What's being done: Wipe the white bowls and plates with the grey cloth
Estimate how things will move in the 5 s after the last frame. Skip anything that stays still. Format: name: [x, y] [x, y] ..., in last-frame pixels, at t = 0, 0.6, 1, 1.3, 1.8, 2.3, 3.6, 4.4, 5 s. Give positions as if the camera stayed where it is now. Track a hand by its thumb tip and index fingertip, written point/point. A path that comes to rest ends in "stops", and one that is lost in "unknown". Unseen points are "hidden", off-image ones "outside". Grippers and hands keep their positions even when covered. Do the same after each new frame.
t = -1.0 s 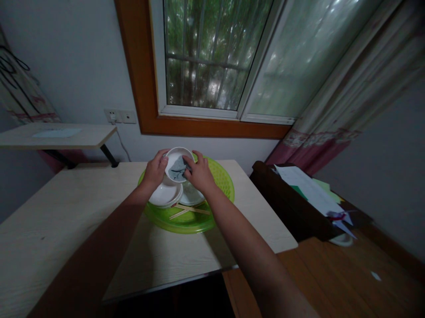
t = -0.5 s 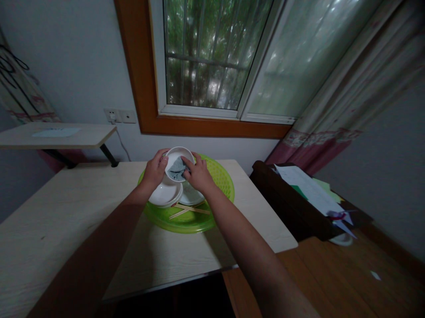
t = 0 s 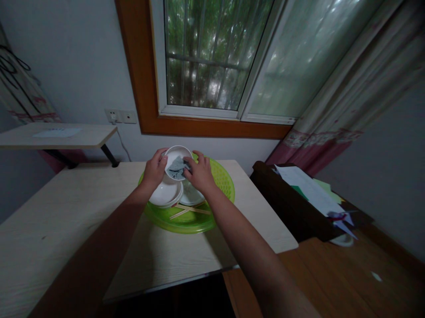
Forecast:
white bowl with red and black pattern: [179, 163] [176, 161] [179, 164] [183, 168] [184, 170] [189, 165] [185, 160] stops
grey cloth: [177, 167] [181, 157] [191, 161] [194, 161] [198, 161] [205, 160] [201, 158] [195, 157] [196, 159]
left hand: [167, 156]/[169, 151] [166, 156]/[167, 150] [167, 157]/[170, 151] [173, 163]/[175, 153] [174, 169]/[179, 156] [179, 172]/[178, 151] [171, 164]/[173, 151] [167, 166]/[169, 147] [167, 169]/[173, 156]
right hand: [186, 169]/[185, 158] [177, 173]/[176, 171] [196, 164]/[195, 157] [195, 164]/[193, 158] [192, 164]/[190, 159] [199, 159]/[196, 157] [196, 162]/[193, 156] [195, 165]/[191, 153] [195, 166]/[191, 155]

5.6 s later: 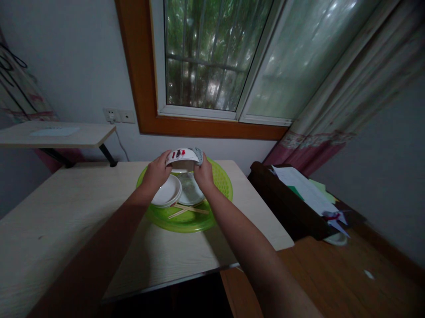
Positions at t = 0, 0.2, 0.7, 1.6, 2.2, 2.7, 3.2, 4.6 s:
white bowl with red and black pattern: [183, 159] [183, 161] [177, 160] [174, 157] stops
grey cloth: [199, 156] [199, 157] [185, 159] [190, 159] [190, 163] stops
left hand: [170, 165]/[172, 152] [170, 165]/[173, 153] [165, 169]/[173, 153] [160, 166]/[166, 150] stops
right hand: [196, 163]/[192, 152] [195, 162]/[191, 154] [191, 167]/[183, 150] [195, 156]/[188, 153] [189, 159]/[190, 155] [191, 158]/[190, 158] stops

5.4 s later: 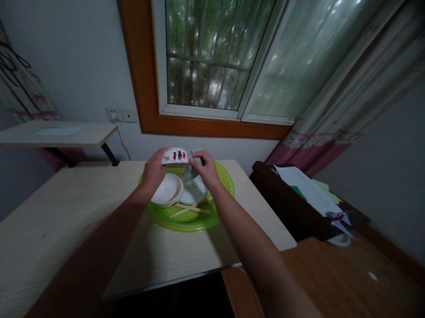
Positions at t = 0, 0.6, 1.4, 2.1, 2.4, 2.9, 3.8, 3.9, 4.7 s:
grey cloth: [191, 165] [191, 165] [191, 165] [186, 152] [190, 161] [184, 145] [193, 171] hidden hidden
right hand: [190, 159]/[192, 159] [190, 159]/[192, 158] [191, 159]/[192, 158] [185, 161]/[183, 153] [186, 164]/[186, 150] [184, 165]/[181, 149] [194, 166]/[187, 157] [194, 166]/[188, 154] [191, 167]/[187, 157]

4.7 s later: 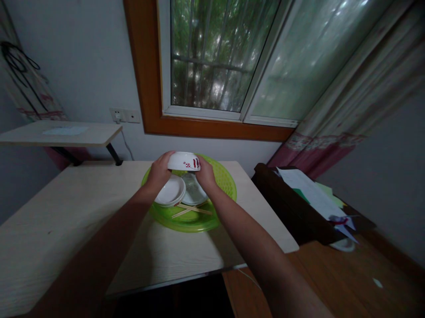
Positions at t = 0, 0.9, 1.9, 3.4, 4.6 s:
white bowl with red and black pattern: [183, 162] [177, 160] [184, 161] [174, 157] [183, 161]
grey cloth: hidden [178, 145] [195, 175] [177, 143] hidden
right hand: [193, 167]/[190, 157] [186, 169]/[177, 156] [195, 166]/[190, 164] [177, 172]/[175, 153] [195, 168]/[191, 155]

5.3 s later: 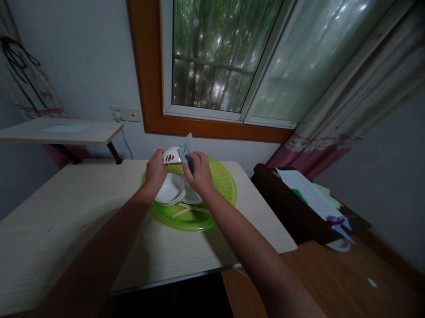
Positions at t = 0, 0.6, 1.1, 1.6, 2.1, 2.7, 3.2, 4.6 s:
white bowl with red and black pattern: [175, 156] [177, 158] [176, 160] [180, 160] [183, 162] [187, 160] [182, 160] [199, 158]
grey cloth: [186, 149] [188, 158] [177, 161] [188, 160] [195, 158] [203, 158] [186, 159] [205, 167]
left hand: [162, 164]/[167, 155] [164, 163]/[169, 155] [166, 163]/[171, 156] [166, 164]/[173, 155] [170, 164]/[177, 153] [175, 163]/[178, 158] [169, 166]/[176, 153] [172, 156]/[176, 157]
right hand: [184, 164]/[186, 155] [183, 164]/[192, 147] [182, 173]/[174, 156] [193, 168]/[189, 151] [197, 166]/[193, 152] [199, 164]/[197, 152] [193, 164]/[185, 151] [206, 160]/[205, 159]

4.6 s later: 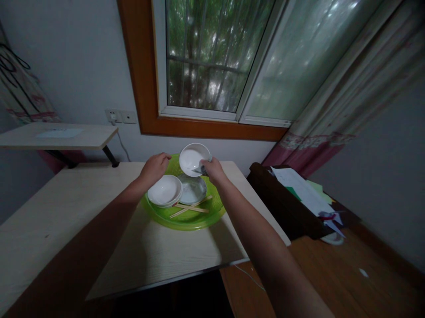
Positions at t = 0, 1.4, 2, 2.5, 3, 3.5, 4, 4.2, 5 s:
white bowl with red and black pattern: [195, 160] [198, 183] [202, 183] [205, 173] [203, 168] [198, 171] [192, 164] [191, 165] [193, 168]
grey cloth: [201, 168] [207, 189] [214, 181] [211, 178] [209, 173] [206, 176] [197, 171] stops
right hand: [202, 162]/[200, 160] [211, 185]/[207, 179] [213, 186]/[207, 177] [214, 172]/[210, 174] [212, 169]/[210, 165] [209, 172]/[206, 170] [200, 167]/[198, 164] [201, 166]/[200, 161] [204, 167]/[200, 161]

